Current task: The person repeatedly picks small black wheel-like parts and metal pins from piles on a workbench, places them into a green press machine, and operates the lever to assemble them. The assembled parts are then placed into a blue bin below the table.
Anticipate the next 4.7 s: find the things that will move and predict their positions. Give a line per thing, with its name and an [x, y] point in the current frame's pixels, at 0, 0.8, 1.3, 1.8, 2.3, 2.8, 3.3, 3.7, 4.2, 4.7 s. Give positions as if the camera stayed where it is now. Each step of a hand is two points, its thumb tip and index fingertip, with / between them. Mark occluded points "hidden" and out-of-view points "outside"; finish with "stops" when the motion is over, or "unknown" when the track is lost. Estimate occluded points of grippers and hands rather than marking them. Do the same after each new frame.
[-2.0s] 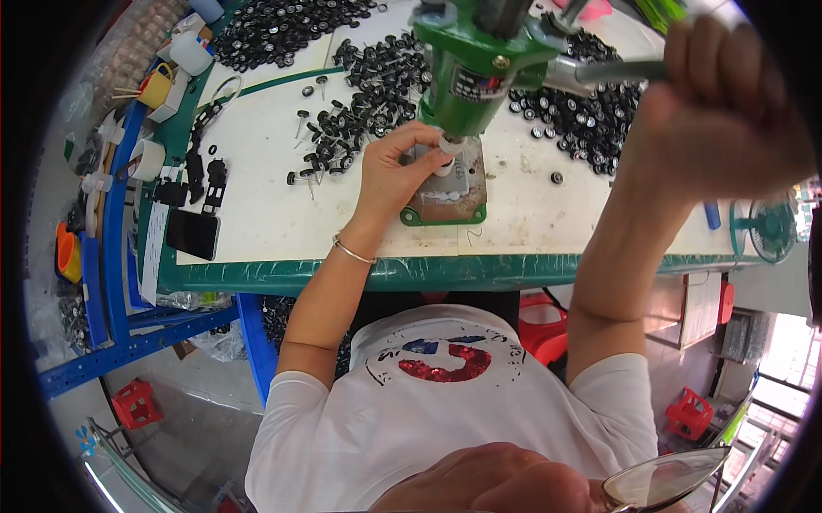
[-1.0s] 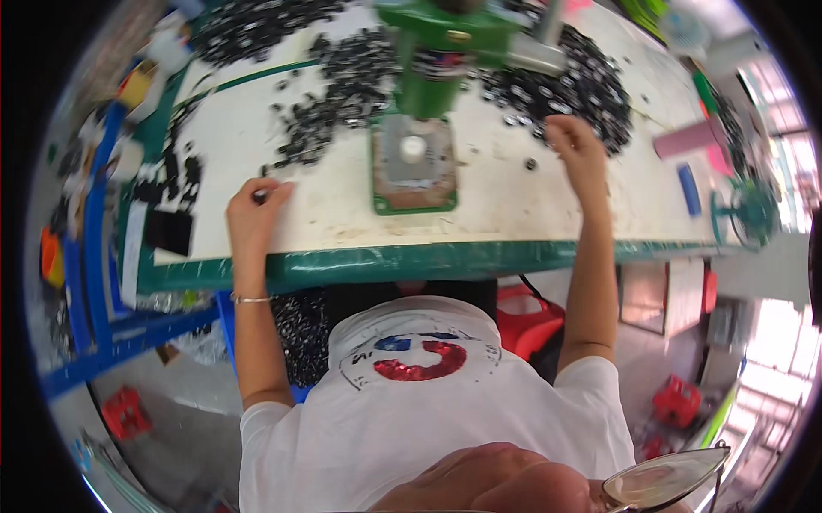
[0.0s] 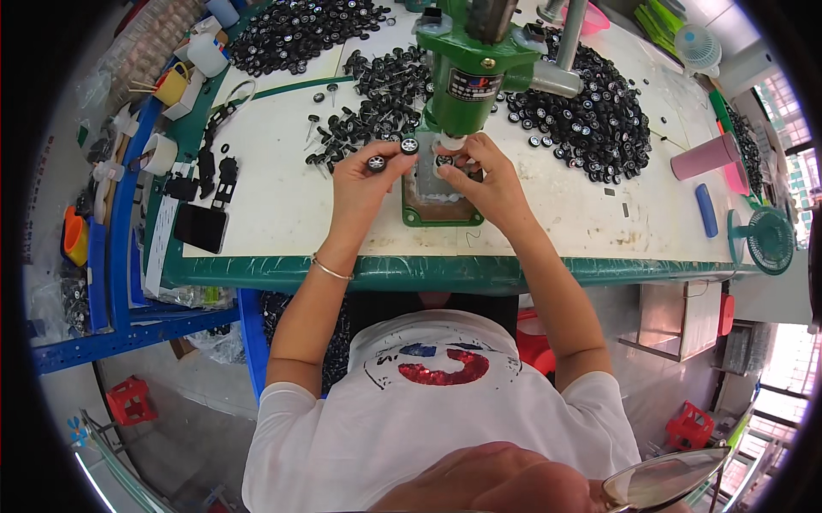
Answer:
metal press lever with red knob: [572, 28] [588, 1] [558, 33] [606, 51] outside [572, 26] [572, 26] [572, 26] [572, 26] [582, 2]
black toy wheel with axle pin: [376, 163] [423, 152] [418, 154] [420, 158] [325, 158] [298, 162] [272, 173] [359, 165] [388, 159] [410, 153]
black toy wheel with axle pin: [410, 145] [450, 148] [448, 151] [447, 155] [340, 150] [310, 158] [283, 166] [376, 154] [409, 153] [430, 149]
black toy wheel with axle pin: hidden hidden hidden hidden hidden hidden [303, 149] [401, 147] [435, 145] [454, 147]
small black toy wheel: hidden hidden hidden hidden hidden hidden [533, 136] [446, 160] stops
left hand: [410, 160]/[408, 155] [455, 156]/[454, 145] [448, 159]/[447, 146] [449, 163]/[451, 139] [357, 148]/[353, 142] [321, 162]/[307, 169] [312, 158]/[307, 157] [406, 157]/[403, 151] [436, 160]/[430, 146] [458, 158]/[455, 144]

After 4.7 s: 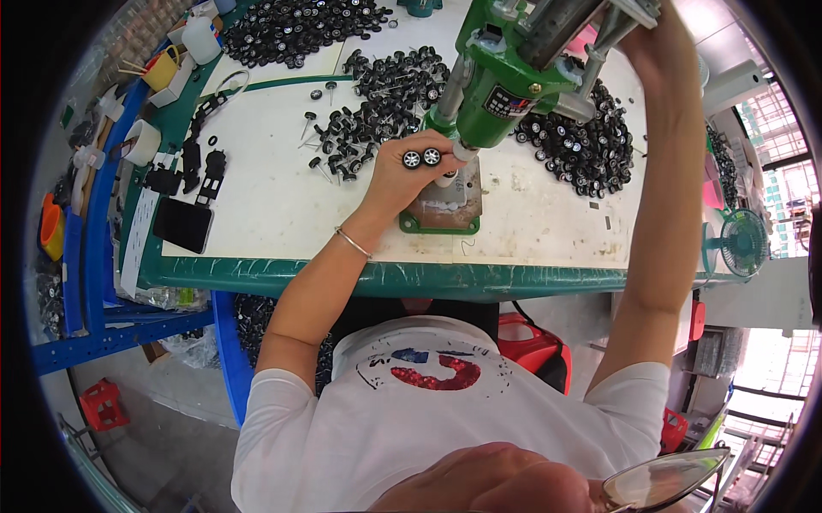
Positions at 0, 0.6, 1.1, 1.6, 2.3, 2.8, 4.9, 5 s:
metal press lever with red knob: [606, 36] [633, 95] [623, 89] [587, 49] [590, 36] [590, 36] [630, 76] [630, 71]
black toy wheel with axle pin: [411, 159] [403, 163] [417, 164] [272, 177] [278, 168] [335, 174] [401, 159] [402, 159]
black toy wheel with axle pin: [432, 156] [422, 161] [435, 159] [282, 168] [289, 163] [351, 165] [421, 156] [422, 157]
black toy wheel with axle pin: [456, 156] [449, 160] [365, 156] [290, 159] [298, 156] [363, 156] [437, 155] [438, 154]
black toy wheel with axle pin: hidden hidden hidden hidden [308, 150] [379, 151] [451, 157] [452, 156]
small black toy wheel: hidden hidden hidden hidden [526, 138] [443, 165] [447, 172] [447, 172]
left hand: [459, 167]/[457, 154] [449, 170]/[446, 156] [461, 172]/[456, 152] [306, 156]/[308, 154] [312, 163]/[308, 164] [384, 168]/[382, 161] [451, 169]/[448, 152] [452, 169]/[448, 152]

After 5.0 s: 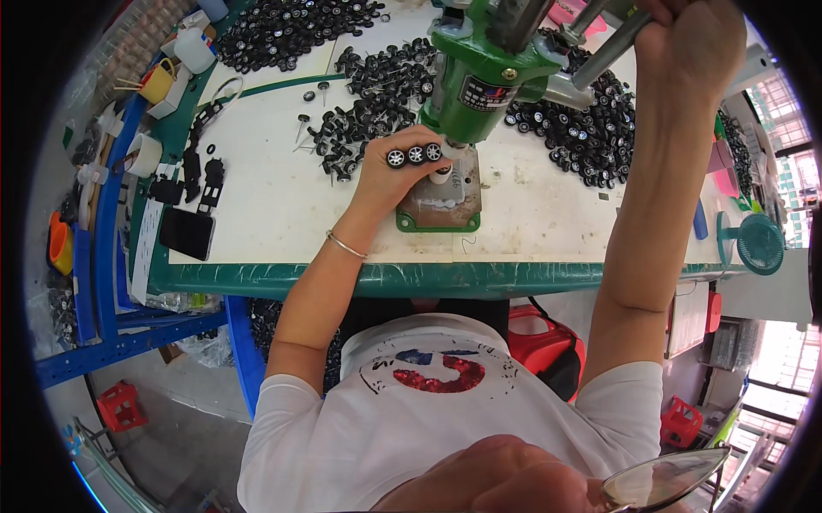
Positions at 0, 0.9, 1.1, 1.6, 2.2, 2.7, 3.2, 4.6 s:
metal press lever with red knob: [616, 45] [619, 30] [596, 12] [592, 23] stops
black toy wheel with axle pin: [396, 158] [405, 159] [379, 150] [338, 164] [364, 220] [357, 267] [275, 249] hidden
black toy wheel with axle pin: [416, 155] [423, 155] [393, 141] [349, 153] [370, 211] [366, 259] [280, 239] hidden
black toy wheel with axle pin: [433, 151] [439, 149] [402, 132] hidden hidden hidden hidden hidden
black toy wheel with axle pin: [448, 153] [419, 131] [411, 125] [376, 204] [376, 204] [335, 227] [296, 250] hidden
left hand: [448, 166]/[443, 148] [453, 161]/[450, 148] [424, 139]/[424, 134] [377, 143]/[373, 168] [383, 210]/[375, 205] [381, 249]/[374, 246] [301, 217]/[314, 238] [350, 181]/[347, 173]

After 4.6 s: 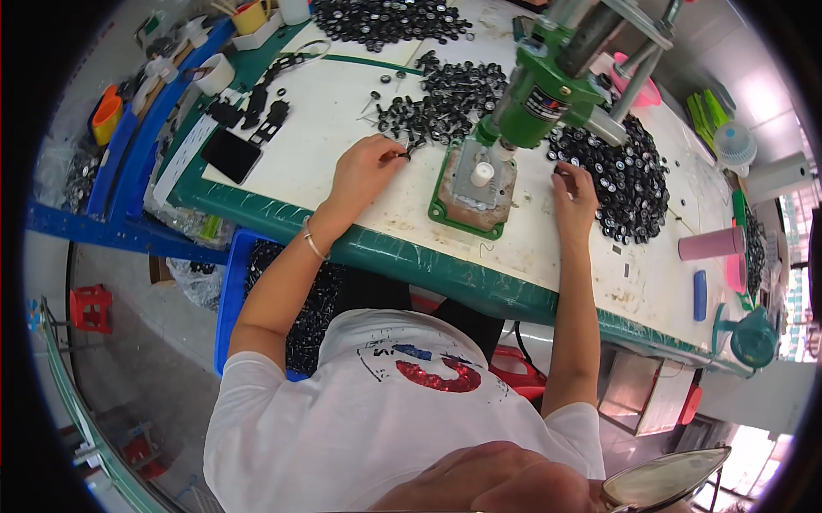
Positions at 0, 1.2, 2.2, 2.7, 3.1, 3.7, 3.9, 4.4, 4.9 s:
metal press lever with red knob: [638, 80] [638, 80] [641, 93] [640, 92] [628, 113] [659, 78] [654, 78] [650, 57] [644, 49]
black toy wheel with axle pin: [406, 154] [495, 156] [492, 165] [491, 165] [491, 169] [489, 142] [443, 131] [444, 137] [446, 140]
small black toy wheel: [561, 171] [486, 172] [486, 172] [486, 172] hidden hidden hidden hidden hidden
left hand: [399, 162]/[398, 154] [484, 166]/[484, 159] [494, 170]/[496, 163] [493, 170]/[493, 163] [495, 174]/[496, 166] [492, 156]/[493, 144] [466, 132]/[467, 129] [469, 137]/[476, 135] [471, 140]/[480, 140]
right hand: [554, 178]/[558, 165] [542, 169]/[556, 144] unknown

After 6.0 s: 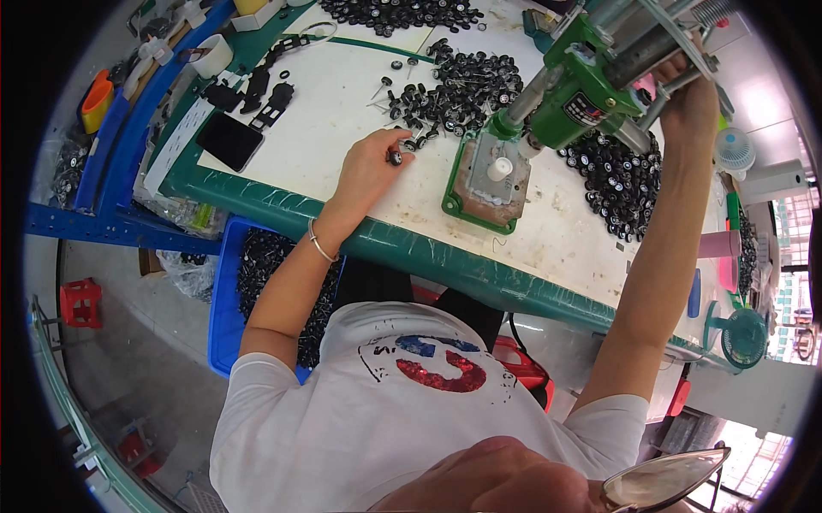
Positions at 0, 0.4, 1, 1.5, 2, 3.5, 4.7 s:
metal press lever with red knob: [661, 100] [659, 97] [659, 97] [659, 97] [659, 97] [678, 123] [650, 97]
black toy wheel with axle pin: [396, 158] [376, 125] [412, 129] [421, 144] [473, 148] [472, 149] [399, 141]
black toy wheel with axle pin: [411, 145] [416, 125] [453, 131] [461, 140] [512, 152] [504, 158] [413, 137]
small black toy wheel: hidden hidden [573, 158] [504, 164] [504, 168] [504, 168] hidden
left hand: [409, 156]/[407, 141] [412, 129]/[409, 125] [452, 145]/[451, 128] [461, 155]/[462, 149] [507, 163]/[506, 152] [511, 165]/[515, 156] [414, 146]/[410, 132]
right hand: [698, 52]/[685, 45] [614, 157]/[609, 154] [567, 163]/[571, 159] [502, 153]/[499, 152] [575, 139]/[561, 139] unknown

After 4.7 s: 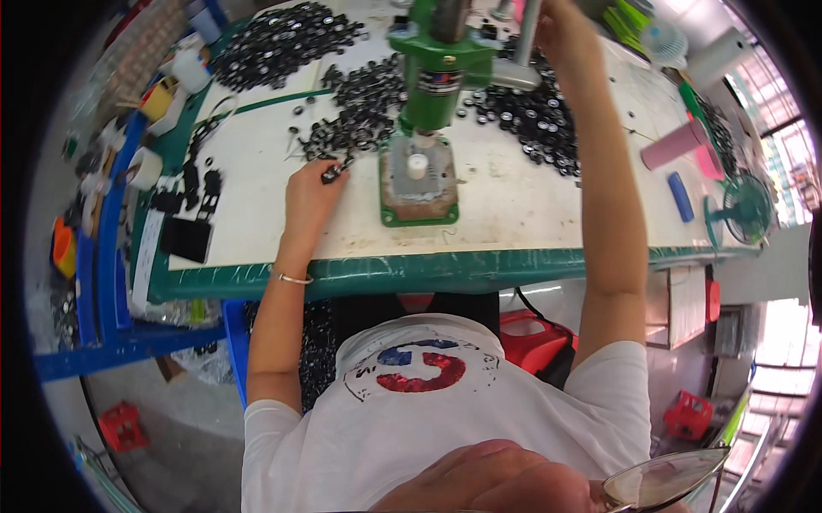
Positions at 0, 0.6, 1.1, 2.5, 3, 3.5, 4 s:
metal press lever with red knob: [528, 28] [533, 25] [533, 25] [542, 32] [544, 38] [549, 46] [556, 61]
black toy wheel with axle pin: [329, 177] [349, 165] [350, 175] [410, 141] [409, 143] stops
black toy wheel with axle pin: [339, 168] [343, 210] [370, 164] [426, 146] [423, 150] stops
left hand: [344, 176]/[336, 164] [359, 169]/[362, 161] [379, 171]/[381, 166] [431, 156]/[431, 142] stops
right hand: outside/[526, 1] [503, 116]/[503, 113] [465, 147]/[463, 143] outside outside unknown

